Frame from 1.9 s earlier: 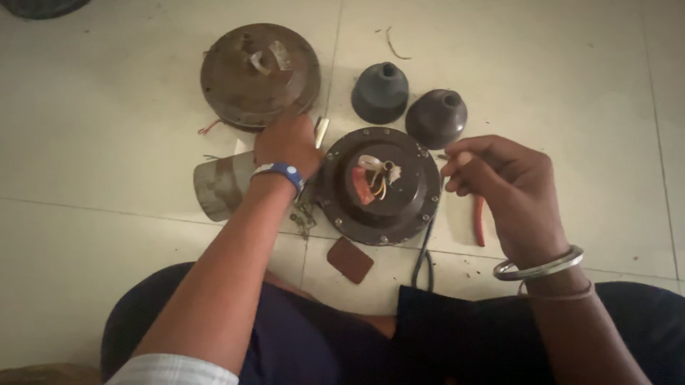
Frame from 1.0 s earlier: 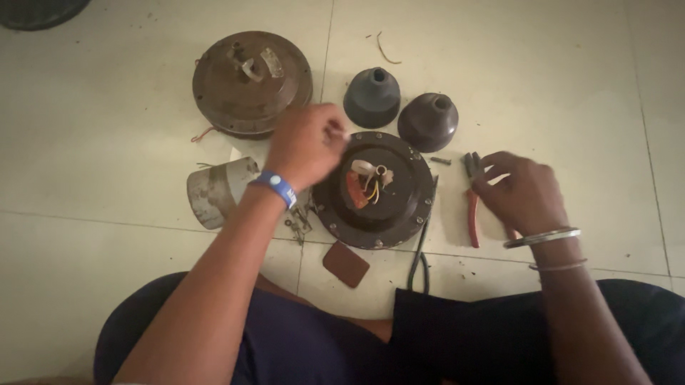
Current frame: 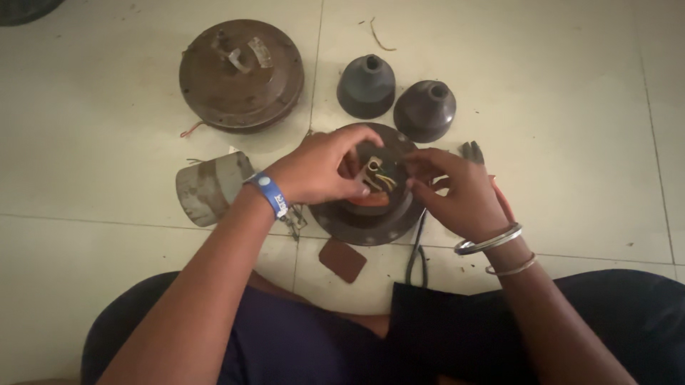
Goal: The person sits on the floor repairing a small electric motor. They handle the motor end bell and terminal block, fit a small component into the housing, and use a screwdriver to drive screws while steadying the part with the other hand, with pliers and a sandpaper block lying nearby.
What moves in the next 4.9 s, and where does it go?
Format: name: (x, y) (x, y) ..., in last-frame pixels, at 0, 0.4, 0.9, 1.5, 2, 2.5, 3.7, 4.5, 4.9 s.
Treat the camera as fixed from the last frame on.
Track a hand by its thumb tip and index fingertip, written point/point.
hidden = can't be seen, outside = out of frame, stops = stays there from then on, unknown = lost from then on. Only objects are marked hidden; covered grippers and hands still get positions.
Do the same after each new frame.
dark round fan motor: (369, 184) (372, 184) (372, 184) (370, 183) (371, 184) (370, 183) (363, 178) (349, 171) (348, 171)
whitish plastic clip: (371, 185) (379, 184) (390, 172) (386, 167) (385, 170) (380, 169) (369, 151) (351, 144) (352, 145)
black loop-handled screwdriver: (418, 237) (418, 237) (418, 237) (418, 237) (418, 237) (419, 233) (436, 228) (398, 231) (400, 227)
left hand: (365, 192)/(379, 147) (359, 172)/(402, 142) (379, 170)/(387, 161) (380, 171)/(384, 161) (375, 158)/(384, 147) (376, 166)/(385, 155) (361, 152)/(360, 144) (343, 141)/(343, 136) (341, 141)/(343, 137)
right hand: (411, 185)/(407, 155) (416, 183)/(411, 155) (417, 182)/(412, 157) (415, 183)/(411, 157) (414, 183)/(409, 159) (416, 228)/(450, 231) (441, 240)/(415, 236) (390, 240)/(373, 216) (392, 232)/(382, 208)

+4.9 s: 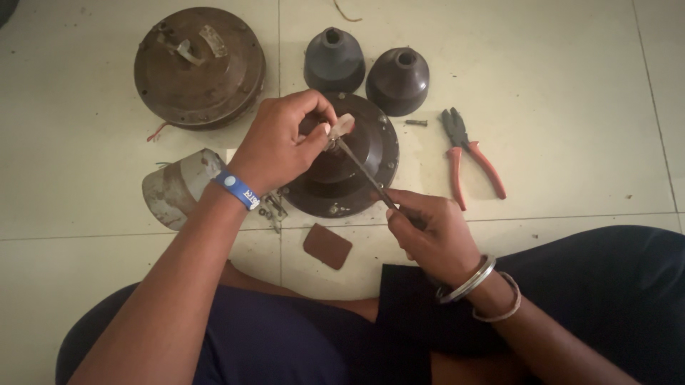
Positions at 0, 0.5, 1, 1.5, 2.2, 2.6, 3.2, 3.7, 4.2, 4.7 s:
whitish plastic clip: (339, 129) (341, 129) (341, 134) (344, 133) (344, 137) (348, 135) stops
black loop-handled screwdriver: (392, 207) (389, 204) (393, 204) (391, 201) (396, 199) (393, 210) (390, 207) (378, 204) (427, 196) (427, 201)
left hand: (327, 126)/(329, 122) (329, 126)/(331, 122) (330, 134)/(334, 125) (331, 130)/(340, 123) (331, 134)/(341, 125) (338, 131)/(345, 122) (343, 132)/(346, 123) (344, 132)/(349, 121) (335, 157)/(335, 109) (343, 161)/(349, 127)
right hand: (390, 213)/(378, 190) (388, 213)/(375, 191) (394, 198)/(369, 197) (387, 200)/(365, 187) (405, 204)/(389, 204) (395, 212)/(392, 210) (374, 211)/(372, 211) (380, 211)/(382, 207) (422, 180)/(432, 184) (421, 186)/(431, 186)

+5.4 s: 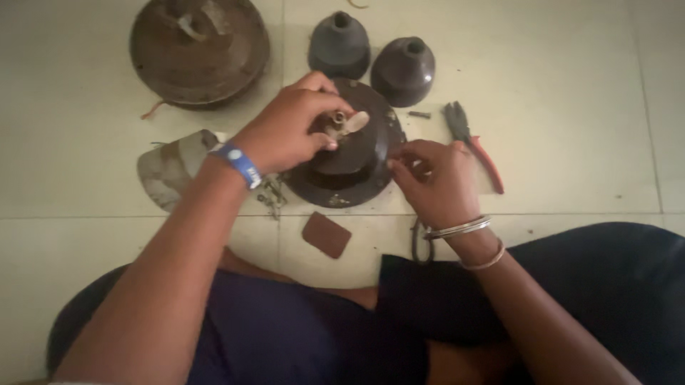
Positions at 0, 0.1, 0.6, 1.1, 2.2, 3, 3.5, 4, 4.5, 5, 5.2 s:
dark round fan motor: (344, 143) (345, 144) (357, 144) stops
whitish plastic clip: (350, 126) (355, 126) (369, 124) (367, 125) (364, 122) (370, 122) stops
left hand: (331, 147)/(352, 115) (330, 142)/(353, 117) (347, 138)/(368, 115) (342, 141)/(362, 117) (346, 141)/(362, 114) (353, 143)/(366, 114) (355, 141)/(368, 115) (355, 139)/(371, 113) (354, 138)/(370, 111) (357, 140)/(369, 113) (359, 143)/(370, 114)
right hand: (390, 166)/(393, 154) (371, 157)/(372, 147) (367, 139)/(368, 135) (366, 138)/(369, 133) (361, 140)/(366, 134) (367, 138)/(372, 133) (369, 136)/(376, 132) stops

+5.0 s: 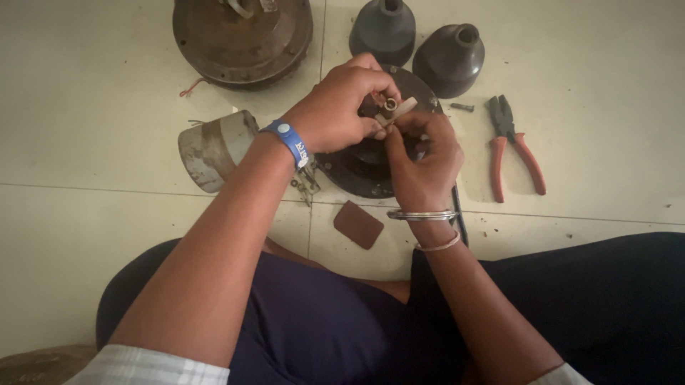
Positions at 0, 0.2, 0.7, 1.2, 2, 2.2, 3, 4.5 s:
whitish plastic clip: (396, 112) (396, 114) (397, 113) (398, 112) (398, 112) (399, 112) (400, 113) (395, 94)
left hand: (379, 131)/(394, 104) (380, 134)/(394, 105) (380, 132)/(393, 104) (378, 130)/(394, 104) (381, 133)/(395, 103) (380, 132)/(395, 103) (381, 135)/(396, 105) (378, 114)/(391, 81)
right hand: (392, 128)/(400, 124) (394, 127)/(402, 127) (393, 126)/(402, 123) (395, 125)/(402, 122) (396, 125)/(403, 123) (395, 128)/(404, 123) (396, 130)/(406, 124) (402, 115)/(413, 111)

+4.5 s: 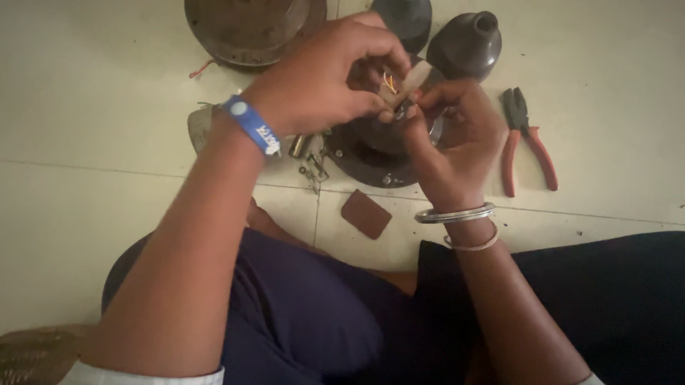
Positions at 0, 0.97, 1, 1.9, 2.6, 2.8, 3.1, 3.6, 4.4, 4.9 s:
whitish plastic clip: (406, 87) (401, 93) (400, 93) (423, 80) (378, 108) (362, 120) (327, 169) (317, 191) (312, 198) (312, 198)
black loop-handled screwdriver: (464, 196) (464, 196) (464, 196) (464, 196) (464, 196) (464, 196) (464, 196) (464, 196) (464, 196) (450, 188)
left hand: (387, 106)/(402, 73) (382, 126)/(393, 89) (382, 125)/(393, 88) (405, 97)/(431, 70) (358, 137)/(384, 97) (344, 145)/(377, 105) (340, 93)/(349, 48) (359, 61)/(348, 41) (386, 112)/(391, 100) (381, 118)/(385, 101)
right hand: (412, 108)/(423, 105) (399, 114)/(411, 105) (399, 113)/(411, 105) (419, 96)/(430, 97) (393, 111)/(397, 94) (382, 123)/(383, 113) (346, 174)/(351, 161) (328, 206)/(338, 195) (377, 195)/(381, 182) (451, 193)/(457, 180)

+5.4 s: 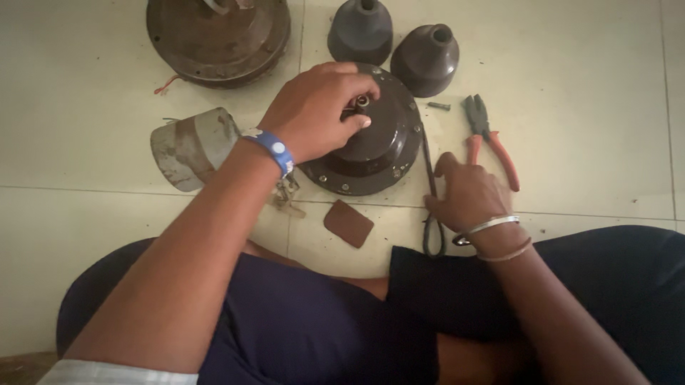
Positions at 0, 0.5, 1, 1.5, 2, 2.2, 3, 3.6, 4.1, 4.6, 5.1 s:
black loop-handled screwdriver: (432, 190) (441, 193) (441, 194) (488, 183) (513, 130) (510, 129) (533, 114) (512, 123) (487, 126) (492, 126) (524, 112)
left hand: (368, 118)/(371, 97) (367, 116)/(363, 108) (371, 117)/(366, 106) (377, 119)/(365, 107) (375, 118)/(363, 104) (379, 119)/(364, 104) (384, 117)/(369, 103) (381, 113)/(372, 103) (391, 117)/(375, 105) (388, 117)/(368, 106) (373, 121)/(370, 110)
right hand: (428, 199)/(441, 175) (440, 199)/(443, 178) (434, 240)/(450, 199) (490, 188)/(491, 195) (519, 137)/(536, 136) (538, 108)/(547, 97) (628, 105)/(624, 90) (575, 107)/(557, 113) (494, 120)/(503, 103) (481, 118)/(523, 102) (538, 105)/(592, 81)

